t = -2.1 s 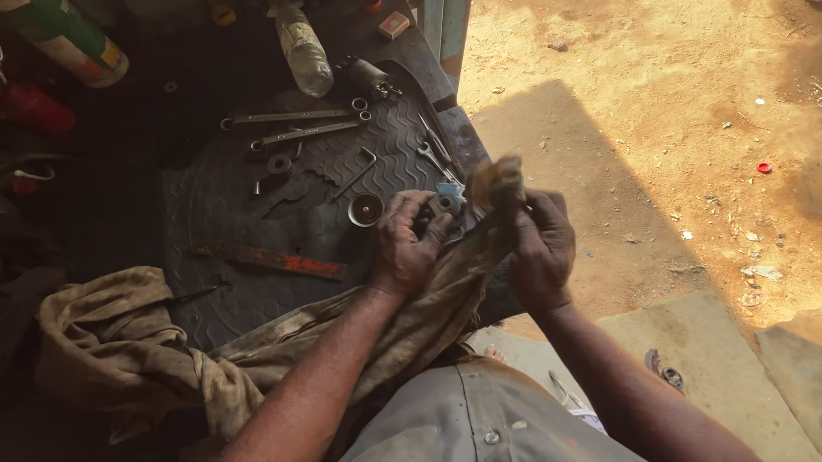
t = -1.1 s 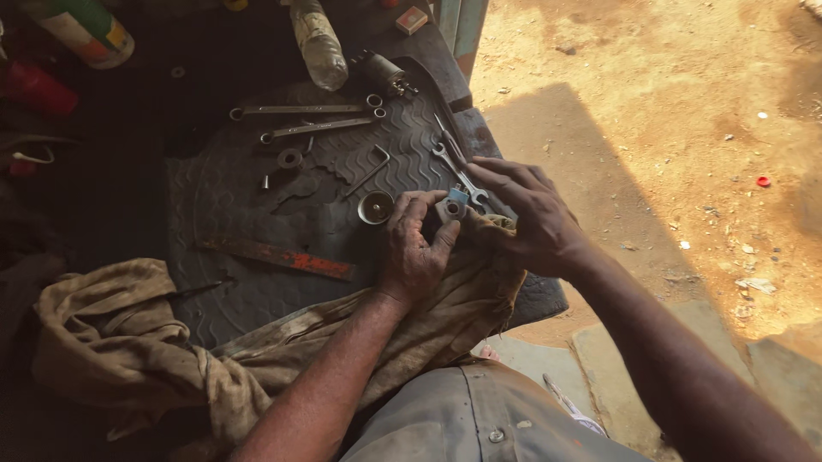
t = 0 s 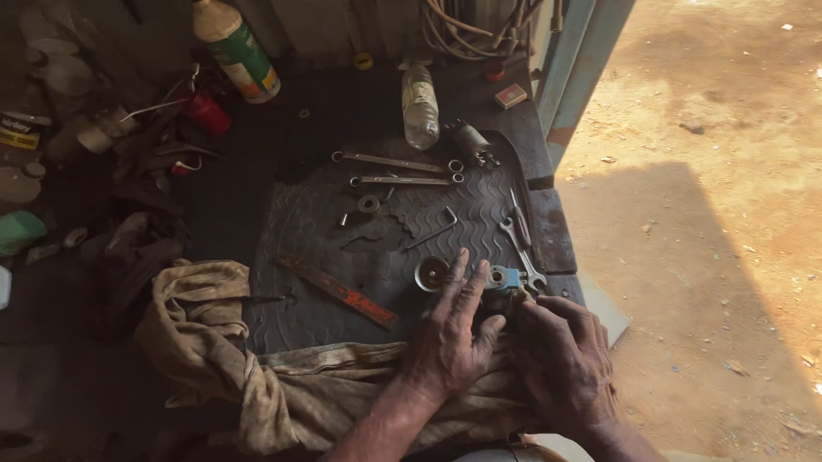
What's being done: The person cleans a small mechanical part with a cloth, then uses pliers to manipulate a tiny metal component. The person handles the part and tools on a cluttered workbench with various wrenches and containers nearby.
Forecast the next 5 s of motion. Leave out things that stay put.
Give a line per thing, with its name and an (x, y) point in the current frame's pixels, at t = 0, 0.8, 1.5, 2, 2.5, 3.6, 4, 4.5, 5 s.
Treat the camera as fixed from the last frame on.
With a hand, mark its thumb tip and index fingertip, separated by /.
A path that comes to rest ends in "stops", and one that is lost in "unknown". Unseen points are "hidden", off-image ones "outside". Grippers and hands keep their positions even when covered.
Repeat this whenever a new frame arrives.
tan cloth rag: (289, 385) (308, 358) (267, 369) (319, 413) (302, 387) (289, 408) (280, 399) (275, 399) (272, 406)
small metal sleeve: (344, 219) (333, 217) (422, 302) (511, 335) (502, 317) hidden hidden (459, 318) (437, 310)
left hand: (498, 320)/(479, 261) (344, 218)/(340, 209) (399, 300)/(407, 296) (494, 332)/(504, 332) (491, 320)/(498, 316) (464, 311)/(468, 302) (471, 311)/(473, 306) (447, 314)/(455, 308) (449, 322)/(458, 327)
right hand: (519, 351)/(529, 301) (506, 326)/(534, 297) (569, 345)/(556, 327) (585, 361)/(574, 344) (515, 301)/(509, 298) (480, 330)/(484, 311) (481, 320)/(487, 315) (504, 317)/(490, 300) (467, 331)/(462, 328)

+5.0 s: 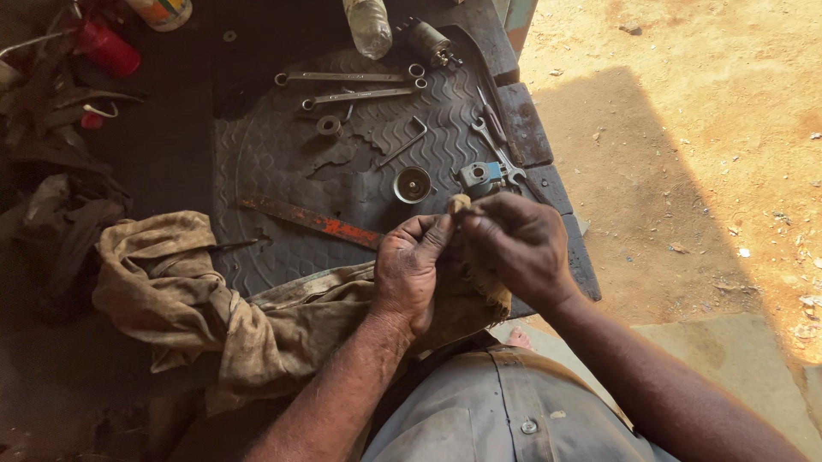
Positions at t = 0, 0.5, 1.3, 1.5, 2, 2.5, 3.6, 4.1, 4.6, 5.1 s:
tan cloth rag: (276, 327) (263, 332) (279, 323) (277, 323) (256, 323) (304, 257) (259, 267) stops
blue and grey metal housing: (479, 176) (479, 176) (479, 176) (479, 176) (479, 176) (479, 176) (498, 183) (488, 187) (498, 187) (496, 195)
small metal sleeve: (430, 207) (406, 203) (511, 219) (504, 216) (484, 207) (460, 197) (514, 171) (505, 173) (496, 175) (495, 181)
left hand: (444, 217)/(452, 222) (394, 210)/(390, 203) (446, 270)/(444, 252) (428, 259)/(423, 231) (330, 224)/(369, 220) (283, 203)/(280, 200) (499, 192)/(492, 155) (499, 181)/(489, 160) (503, 195)/(489, 159) (504, 200)/(486, 169)
right hand: (466, 218)/(459, 217) (426, 255)/(421, 236) (520, 219)/(512, 219) (460, 236)/(450, 242) (406, 244)/(391, 240) (474, 202)/(457, 199) (522, 174)/(521, 162) (502, 179)/(493, 167) (520, 171)/(516, 155) (529, 180)/(529, 161)

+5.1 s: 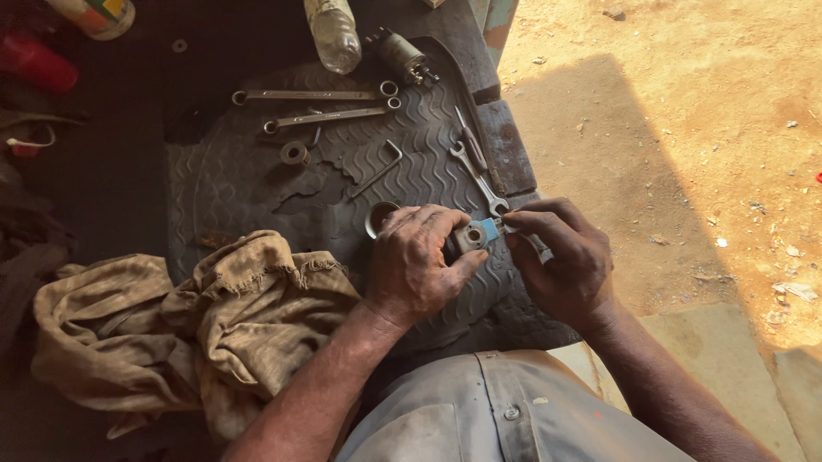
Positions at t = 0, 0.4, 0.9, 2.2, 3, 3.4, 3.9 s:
small metal plunger pin: (317, 135) (317, 135) (317, 135) (309, 107) (484, 315) (528, 327) (442, 304)
left hand: (485, 256)/(464, 221) (475, 256)/(464, 210) (356, 233)/(337, 195) (300, 105)/(296, 94) (481, 337)/(473, 316) (542, 354)/(534, 335) (445, 318)/(436, 307)
right hand: (511, 235)/(511, 217) (505, 251)/(508, 211) (527, 233)/(540, 195) (512, 224)/(527, 191) (524, 317)/(524, 300) (548, 347)/(546, 327) (488, 315)/(490, 310)

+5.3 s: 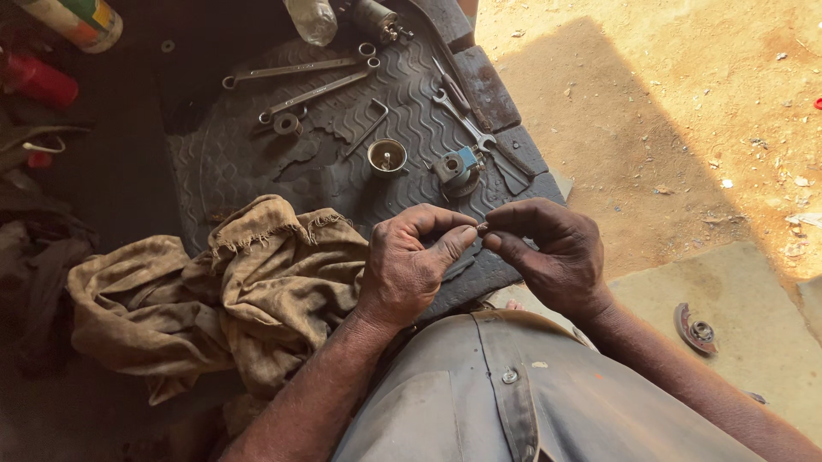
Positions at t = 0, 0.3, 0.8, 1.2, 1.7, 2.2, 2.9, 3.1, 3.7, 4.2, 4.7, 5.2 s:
tan cloth rag: (238, 293) (238, 293) (238, 293) (238, 293) (238, 293) (238, 293) (238, 293) (238, 293) (232, 294) (224, 288) (213, 281) (214, 275)
small metal plunger pin: (482, 227) (481, 228) (470, 225) (433, 215) (425, 216) (417, 216) (430, 224) (433, 226) (445, 234) (454, 223) (417, 224) (380, 226)
left hand: (470, 230)/(472, 228) (474, 229)/(474, 225) (459, 224)/(461, 225) (400, 195)/(405, 193) (441, 224)/(428, 206) (430, 223)/(418, 213) (454, 246)/(451, 248) (454, 248)/(454, 256) (379, 312)/(355, 278) (273, 247)/(283, 233) (303, 240)/(329, 215) (356, 217)/(366, 213)
right hand: (490, 240)/(494, 225) (486, 237)/(491, 226) (471, 234)/(472, 224) (496, 198)/(494, 208) (471, 207)/(472, 197) (464, 219)/(464, 206) (444, 271)/(441, 234) (440, 274)/(440, 242) (453, 248)/(441, 224) (471, 220)/(445, 219) (426, 209)/(411, 228) (383, 227)/(367, 225)

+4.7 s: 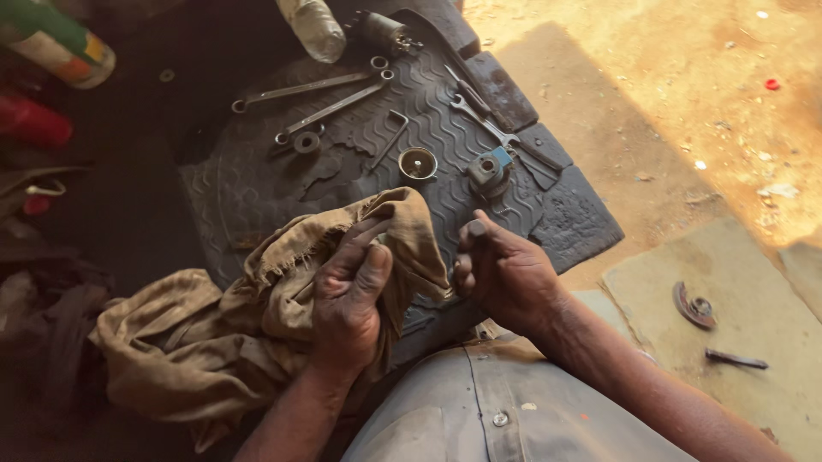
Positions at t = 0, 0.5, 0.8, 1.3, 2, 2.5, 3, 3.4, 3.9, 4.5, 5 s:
small metal plunger pin: (475, 225) (438, 231) (416, 234) (418, 232) (420, 229) (420, 237) (421, 243) (422, 248) hidden hidden hidden
left hand: (382, 251)/(400, 223) (425, 223)/(431, 219) (350, 203)/(370, 196) (412, 241)/(421, 233) (366, 217)/(394, 213) (407, 258)/(415, 251) (403, 246)/(414, 249) (404, 253)/(410, 245) (400, 251)/(408, 243) (410, 255)/(413, 245) (401, 250)/(409, 240)
right hand: (483, 209)/(473, 229) (443, 232)/(422, 232) (440, 237)/(424, 233) (433, 244)/(430, 234) (428, 225)/(422, 225) (425, 241)/(429, 237) (416, 259)/(430, 238) (427, 258)/(431, 241) (411, 267)/(411, 248) (427, 247)/(433, 246) (410, 266)/(418, 247)

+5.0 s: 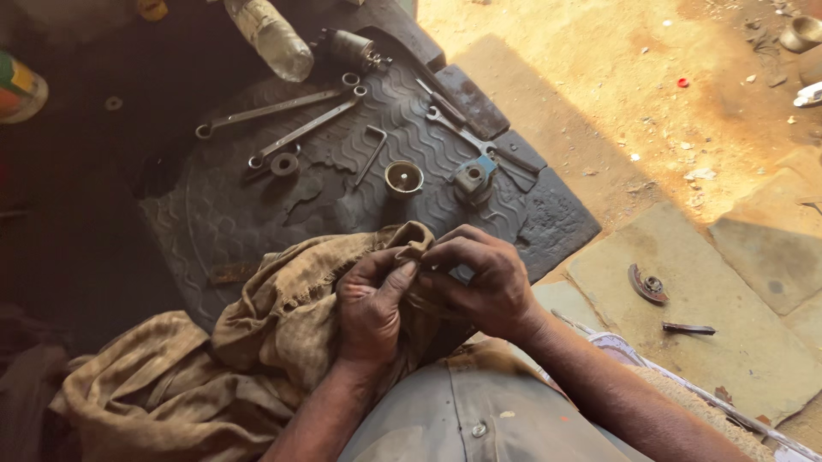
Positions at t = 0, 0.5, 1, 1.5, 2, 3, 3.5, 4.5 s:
tan cloth rag: (263, 334) (266, 327) (261, 329) (252, 335) (256, 333) (262, 336) (290, 334) (287, 336)
small metal plunger pin: hidden hidden hidden (422, 259) (429, 253) (482, 231) (550, 205) hidden
left hand: (408, 265)/(414, 254) (416, 264)/(417, 249) (414, 264)/(412, 250) (410, 264)/(410, 249) (404, 265)/(404, 246) (403, 265)/(401, 246) (368, 262)/(365, 249) (516, 223)/(508, 212)
right hand: (422, 280)/(428, 261) (432, 273)/(437, 253) (428, 269)/(432, 253) (429, 268)/(434, 253) (439, 256)/(433, 244) (496, 236)/(482, 219) (550, 212)/(553, 200) (555, 199)/(551, 175)

